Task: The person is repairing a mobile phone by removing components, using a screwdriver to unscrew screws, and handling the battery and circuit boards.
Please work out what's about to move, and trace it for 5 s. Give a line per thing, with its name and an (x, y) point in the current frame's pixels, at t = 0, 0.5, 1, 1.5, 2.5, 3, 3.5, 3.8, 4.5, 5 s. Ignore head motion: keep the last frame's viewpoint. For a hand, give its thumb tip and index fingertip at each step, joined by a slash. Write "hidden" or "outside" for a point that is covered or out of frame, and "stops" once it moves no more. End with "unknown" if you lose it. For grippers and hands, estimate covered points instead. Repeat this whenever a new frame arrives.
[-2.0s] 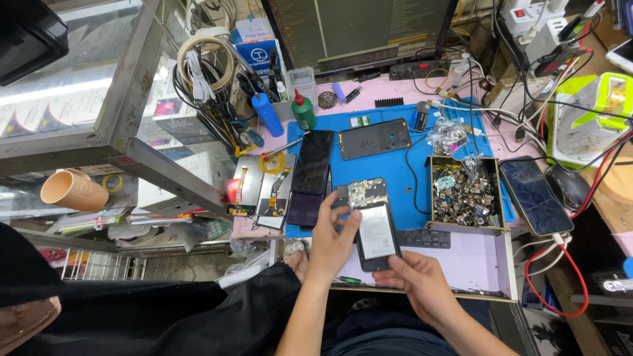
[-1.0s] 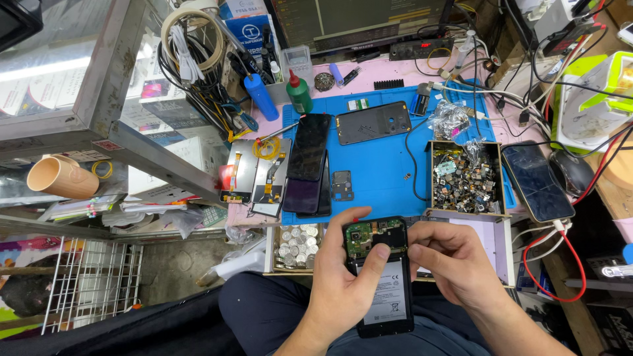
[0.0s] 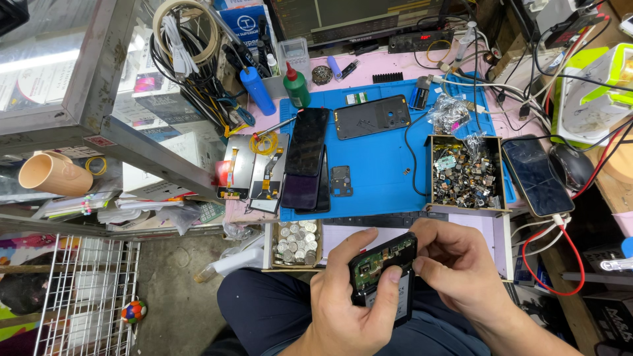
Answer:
opened black smartphone with white battery: (389, 282) (386, 284) (387, 285) (387, 269) (399, 257) (399, 265) stops
left hand: (392, 271)/(369, 229) (390, 272)/(367, 237) (391, 274)/(370, 240) (389, 235)/(376, 210) (402, 227)/(396, 213) (404, 222)/(397, 216) (409, 229)/(406, 202) (405, 216)/(403, 213) (336, 183)/(342, 155) (340, 185)/(353, 161)
right hand: (418, 266)/(416, 259) (418, 270)/(419, 263) (418, 270)/(421, 265) (420, 249)/(398, 226) (406, 259)/(393, 227) (405, 260)/(393, 232) (406, 258)/(391, 234) (405, 260)/(390, 237) (405, 257)/(391, 236) (406, 253)/(391, 232)

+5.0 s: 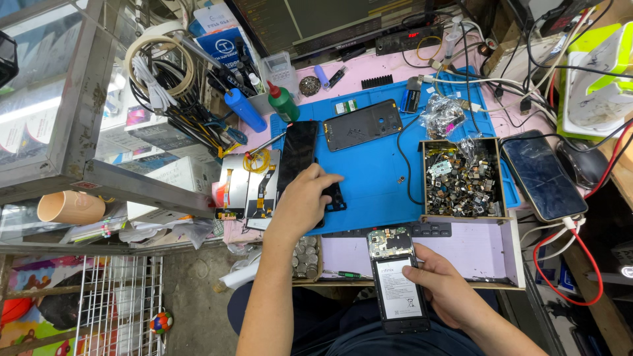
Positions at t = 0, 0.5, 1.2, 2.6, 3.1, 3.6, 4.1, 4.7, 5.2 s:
opened black smartphone with white battery: (398, 280) (393, 287) (396, 291) (389, 289) (384, 307) (386, 317) (387, 311) (389, 313) (391, 303)
small black motherboard cover plate: (335, 197) (363, 249) (379, 257) (385, 256) (385, 274) (386, 279) (383, 271) (384, 277) (388, 265)
left hand: (330, 203)/(341, 178) (373, 241)/(380, 236) (390, 243)/(397, 237) (362, 252)/(374, 240) (361, 266)/(375, 255) (365, 271)/(379, 261) (362, 264)/(372, 254) (381, 265)/(381, 266) (369, 260)/(378, 257)
right hand: (404, 269)/(389, 246) (396, 271)/(383, 243) (401, 262)/(384, 247) (413, 258)/(388, 256) (407, 268)/(388, 270) (408, 268)/(392, 273) (397, 266)/(380, 257) (391, 274)/(389, 278) (398, 263)/(390, 261)

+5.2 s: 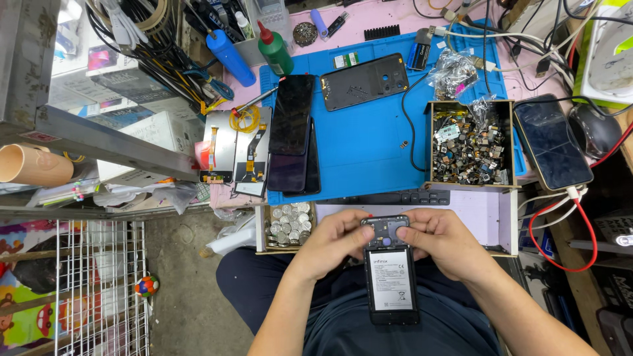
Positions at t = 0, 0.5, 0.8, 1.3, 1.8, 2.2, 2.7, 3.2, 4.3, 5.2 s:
opened black smartphone with white battery: (390, 270) (392, 269) (391, 271) (366, 254) (293, 232) (304, 239) (357, 234) (345, 255) (381, 255) (401, 258)
small black motherboard cover plate: (386, 232) (385, 231) (385, 232) (352, 216) (274, 196) (288, 202) (346, 198) (335, 218) (372, 206) (391, 211)
precision screwdriver with red cap: (258, 98) (258, 98) (258, 98) (258, 98) (258, 98) (258, 98) (258, 98) (258, 98) (445, 190) (473, 211)
left hand: (369, 228)/(378, 224) (377, 242)/(380, 237) (380, 243)/(384, 233) (348, 230)/(352, 214) (272, 208)/(273, 193) (285, 213)/(286, 199) (344, 207)/(346, 193) (332, 227)/(336, 210) (367, 220)/(370, 207) (389, 225)/(392, 207)
right hand: (399, 230)/(389, 228) (402, 230)/(390, 225) (400, 230)/(388, 226) (419, 224)/(403, 213) (415, 241)/(408, 233) (380, 263)/(372, 248) (434, 249)/(426, 239) (341, 173)/(329, 167) (437, 206)/(482, 129) (463, 228)/(505, 172)

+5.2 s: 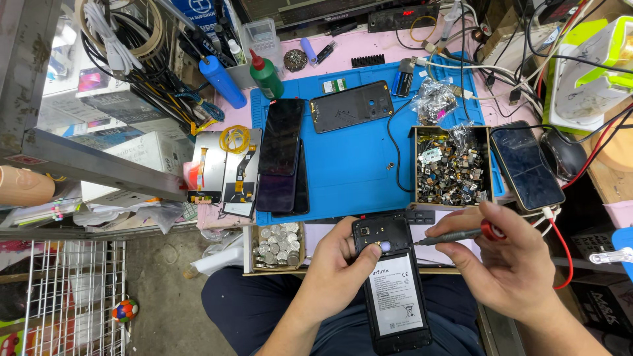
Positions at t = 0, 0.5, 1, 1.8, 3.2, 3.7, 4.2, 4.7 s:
opened black smartphone with white battery: (392, 281) (391, 282) (393, 280) (354, 202) stops
small black motherboard cover plate: (381, 234) (381, 236) (383, 235) (347, 172) stops
precision screwdriver with red cap: (457, 235) (464, 236) (459, 244) hidden hidden hidden (355, 173) (402, 165)
left hand: (379, 249)/(382, 231) (377, 250)/(381, 230) (381, 250)/(383, 234) (344, 179)/(335, 173) (358, 197)/(358, 174) (326, 187)/(331, 162) (337, 204)/(338, 184) (339, 202)/(339, 183)
right hand: (449, 251)/(484, 200) (457, 248)/(494, 200) (435, 247)/(459, 230) (380, 170)/(367, 162) (365, 168)/(349, 155) (374, 165)/(367, 158) (361, 177)/(355, 168) (405, 172)/(399, 157)

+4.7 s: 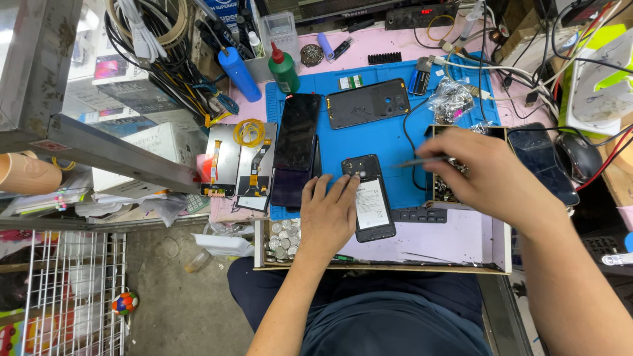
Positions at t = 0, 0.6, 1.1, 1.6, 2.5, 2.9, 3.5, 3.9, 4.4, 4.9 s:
precision screwdriver with red cap: (423, 161) (464, 259) (460, 260) (450, 233) (419, 239) (399, 236) (384, 161) (375, 163) hidden hidden
left hand: (354, 198)/(355, 178) (374, 169)/(375, 158) (394, 136)/(394, 128) (370, 208)/(370, 209) (378, 233)/(379, 233) (373, 231)/(373, 232) (345, 208)/(354, 181) (349, 208)/(353, 184) stops
right hand: (428, 168)/(422, 152) (494, 273)/(491, 261) (484, 277)/(479, 266) (476, 246)/(474, 239) (444, 251)/(439, 242) (433, 255)/(418, 240) (382, 168)/(380, 146) (373, 172)/(366, 151) (352, 164)/(348, 151) (353, 173)/(350, 157)

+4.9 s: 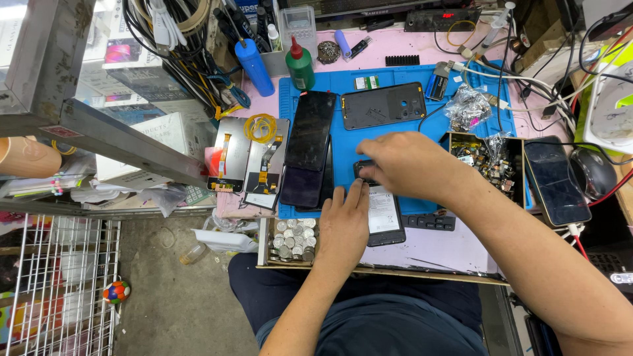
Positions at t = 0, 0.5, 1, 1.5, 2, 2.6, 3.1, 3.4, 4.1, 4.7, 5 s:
precision screwdriver with red cap: hidden hidden (446, 205) (428, 260) (436, 265) (452, 265) (465, 248) (446, 247) (434, 252) (405, 188) (384, 169)
left hand: (358, 211)/(360, 184) (351, 199)/(354, 169) (353, 179)/(357, 156) (367, 175)/(370, 155) (370, 175)/(371, 163) (375, 106)/(376, 100) (390, 194)/(389, 195) (399, 230)/(402, 233) (396, 236)/(398, 239) (360, 216)/(362, 203) (372, 231)/(368, 209)
right hand: (366, 175)/(363, 159) (371, 173)/(367, 160) (445, 216)/(439, 201) (438, 279)/(433, 267) (445, 282)/(440, 270) (462, 288)/(459, 276) (488, 262)/(489, 252) (466, 261)/(467, 251) (454, 267)/(452, 255) (404, 195)/(396, 172) (382, 178)/(368, 157)

